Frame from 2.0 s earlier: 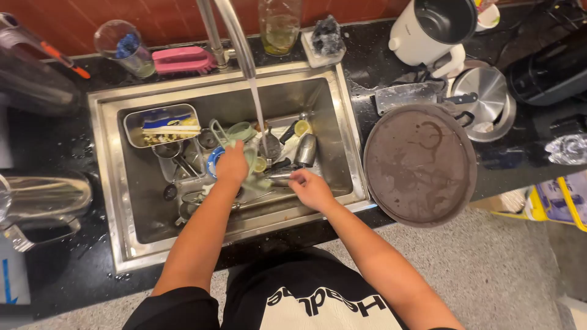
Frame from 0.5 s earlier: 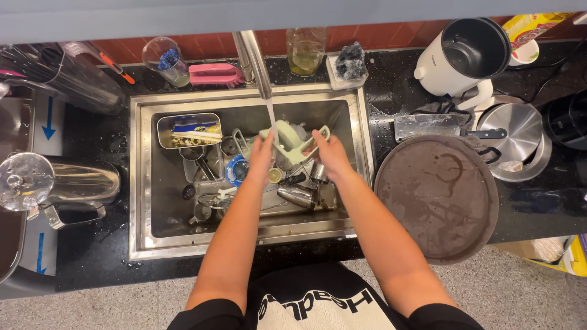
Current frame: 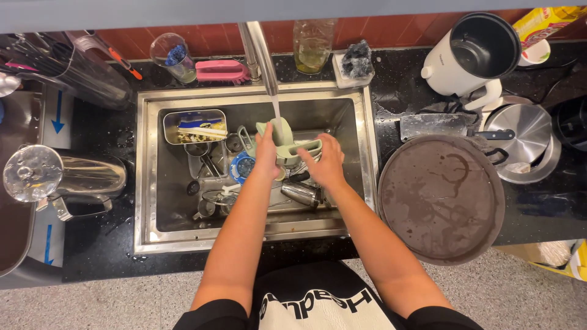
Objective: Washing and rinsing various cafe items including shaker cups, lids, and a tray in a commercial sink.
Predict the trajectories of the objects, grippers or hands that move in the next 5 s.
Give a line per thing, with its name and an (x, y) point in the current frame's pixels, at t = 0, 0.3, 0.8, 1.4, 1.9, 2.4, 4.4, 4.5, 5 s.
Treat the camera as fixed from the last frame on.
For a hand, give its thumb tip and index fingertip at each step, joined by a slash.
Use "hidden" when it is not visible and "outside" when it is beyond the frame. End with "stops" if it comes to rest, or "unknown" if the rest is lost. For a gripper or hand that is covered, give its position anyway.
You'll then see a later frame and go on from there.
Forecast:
large pale green plastic juicer frame: (286, 142) (300, 132) (293, 134) (286, 126) (291, 122) (303, 124) (476, 184) (533, 183) hidden
left hand: (267, 123)/(270, 125) (289, 124)/(283, 124) (299, 128)/(288, 111) (288, 120)/(264, 99) (259, 97)/(257, 93) (291, 121)/(285, 105) (226, 211)/(227, 193) (225, 213)/(226, 196) (223, 210)/(221, 200)
right hand: (300, 152)/(318, 139) (307, 142)/(318, 140) (293, 158)/(309, 116) (283, 156)/(303, 111) (289, 160)/(315, 110) (312, 158)/(320, 141) (439, 222)/(484, 191) (487, 216)/(519, 193) unknown

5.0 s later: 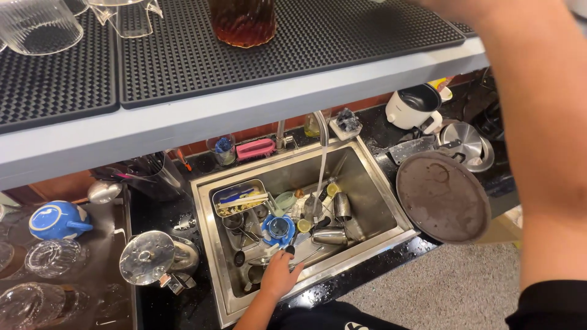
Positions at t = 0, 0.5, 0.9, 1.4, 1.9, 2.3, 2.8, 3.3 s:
small pale green juicer strainer with handle: (284, 201) (284, 201) (295, 196) (310, 180) (347, 183) (347, 171) (446, 137) (370, 181)
left hand: (301, 264)/(292, 258) (304, 238)/(295, 230) (294, 211)/(295, 205) (309, 190)/(311, 178) (330, 179)/(326, 179) (340, 164)/(325, 162) (327, 173)/(312, 171) (336, 167)/(343, 168)

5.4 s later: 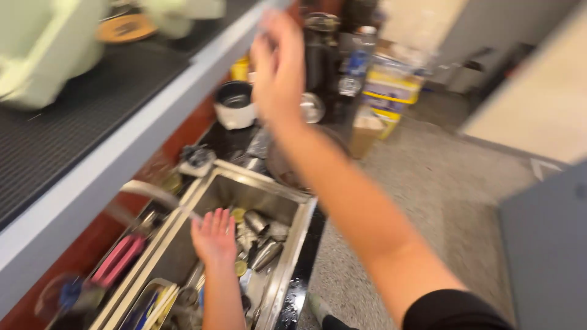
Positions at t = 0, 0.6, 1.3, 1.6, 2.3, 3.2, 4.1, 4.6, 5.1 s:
small steel milk pitcher: (232, 251) (232, 251) (232, 251) (232, 251) (232, 251) (232, 251) (229, 268) (215, 260) (218, 278)

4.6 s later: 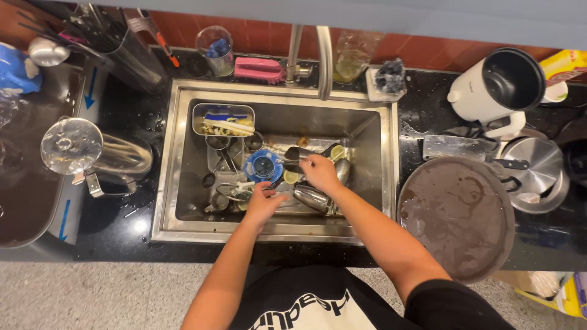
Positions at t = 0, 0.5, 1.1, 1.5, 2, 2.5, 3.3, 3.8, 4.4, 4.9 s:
small steel milk pitcher: (296, 159) (283, 177) (287, 178) (283, 176) (283, 169) (295, 156) (308, 157) (286, 154) (279, 158) (256, 137)
dark soapy scrubbing sponge: (390, 78) (388, 76) (384, 79) (382, 80) (379, 83) (307, 167) (325, 143) (305, 145) (295, 138) (298, 132)
left hand: (285, 193)/(273, 183) (295, 196)/(271, 171) (298, 200)/(271, 172) (295, 195)/(270, 172) (298, 180)/(267, 168) (274, 146)/(296, 141) (289, 151)/(296, 149) (260, 146)/(280, 141) (269, 144)/(281, 153) (259, 138)/(271, 140)
right hand: (302, 167)/(305, 171) (383, 86)/(386, 75) (380, 76)/(386, 60) (378, 67)/(383, 63) (367, 80)/(376, 82) (301, 179)/(294, 159) (325, 144)/(317, 139) (301, 159)/(298, 139) (289, 155)/(283, 134) (290, 146)/(296, 119)

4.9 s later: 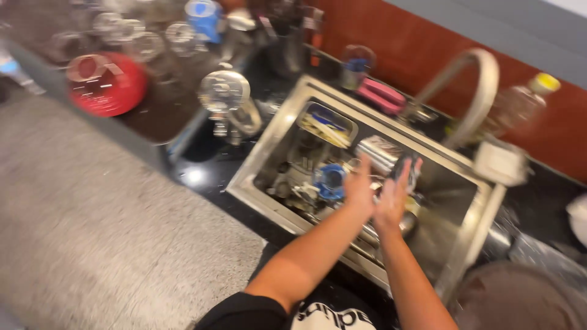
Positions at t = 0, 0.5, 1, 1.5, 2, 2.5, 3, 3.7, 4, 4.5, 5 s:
small steel milk pitcher: (381, 156) (372, 183) (377, 196) (378, 204) (372, 190) (371, 189) (366, 180) (364, 189) (380, 181) (396, 173) (412, 171)
dark soapy scrubbing sponge: (407, 171) (403, 173) hidden hidden hidden (388, 214) (377, 199) (478, 177) (507, 154) stops
left hand: (360, 157)/(367, 165) (367, 170)/(360, 177) (383, 187)/(364, 189) (392, 204)/(365, 195) (365, 158)/(363, 147) (351, 171)/(366, 171) (366, 164)/(361, 165) (367, 175)/(357, 176) (391, 200)/(373, 167) (400, 193)/(392, 152) (428, 177)/(414, 148)
right hand: (392, 179)/(411, 158) (396, 167)/(408, 162) (386, 207)/(374, 195) (392, 222)/(390, 220) (375, 223)/(371, 188) (387, 213)/(370, 181) (370, 209)/(368, 183) (483, 175)/(484, 172) (499, 152)/(522, 146) (417, 148)/(414, 133) (433, 176)/(406, 167)

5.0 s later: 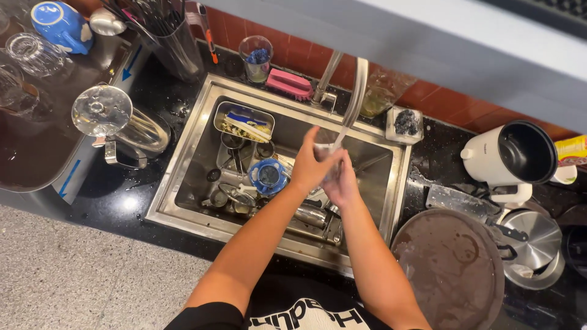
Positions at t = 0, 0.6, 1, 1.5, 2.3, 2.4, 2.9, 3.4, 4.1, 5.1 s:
small steel milk pitcher: (327, 151) (345, 145) (351, 142) (338, 146) (324, 143) (330, 139) (331, 145) (336, 135) (339, 135) (341, 138)
left hand: (339, 154)/(322, 130) (357, 164)/(338, 120) (370, 156)/(366, 133) (335, 146)/(323, 129) (308, 130)/(306, 129) (312, 130)/(305, 126) (318, 133)/(329, 143) (346, 147)/(320, 129) (354, 154)/(344, 138) (353, 154)/(340, 118)
right hand: (347, 151)/(323, 148) (345, 146)/(321, 136) (358, 146)/(328, 130) (343, 151)/(347, 136) (309, 158)/(331, 135) (317, 152)/(334, 136) (343, 149)/(345, 130) (345, 146)/(355, 125) (359, 140)/(335, 141) (352, 142)/(324, 140)

